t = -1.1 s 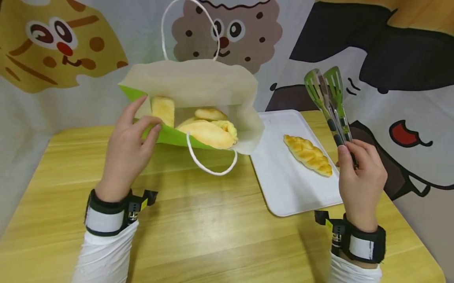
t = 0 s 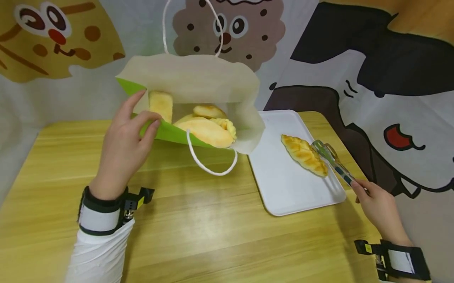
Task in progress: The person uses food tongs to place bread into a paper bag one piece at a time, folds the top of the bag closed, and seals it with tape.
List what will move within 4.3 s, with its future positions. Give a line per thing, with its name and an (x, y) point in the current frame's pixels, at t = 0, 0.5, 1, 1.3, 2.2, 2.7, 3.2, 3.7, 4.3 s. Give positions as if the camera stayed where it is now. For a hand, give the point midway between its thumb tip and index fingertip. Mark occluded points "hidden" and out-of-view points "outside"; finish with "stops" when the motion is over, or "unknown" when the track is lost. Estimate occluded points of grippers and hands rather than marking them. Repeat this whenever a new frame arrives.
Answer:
metal food tongs: (336, 164) (334, 164) (336, 167) (341, 167) (364, 141) (364, 121) (321, 105) (269, 109) (253, 113)
braided golden bread: (305, 155) (305, 155) (305, 155) (312, 153) (327, 112) (317, 82) (263, 60) (213, 73) (205, 82)
right hand: (356, 185) (357, 181) (358, 182) (366, 184) (384, 163) (383, 147) (344, 134) (292, 136) (274, 133)

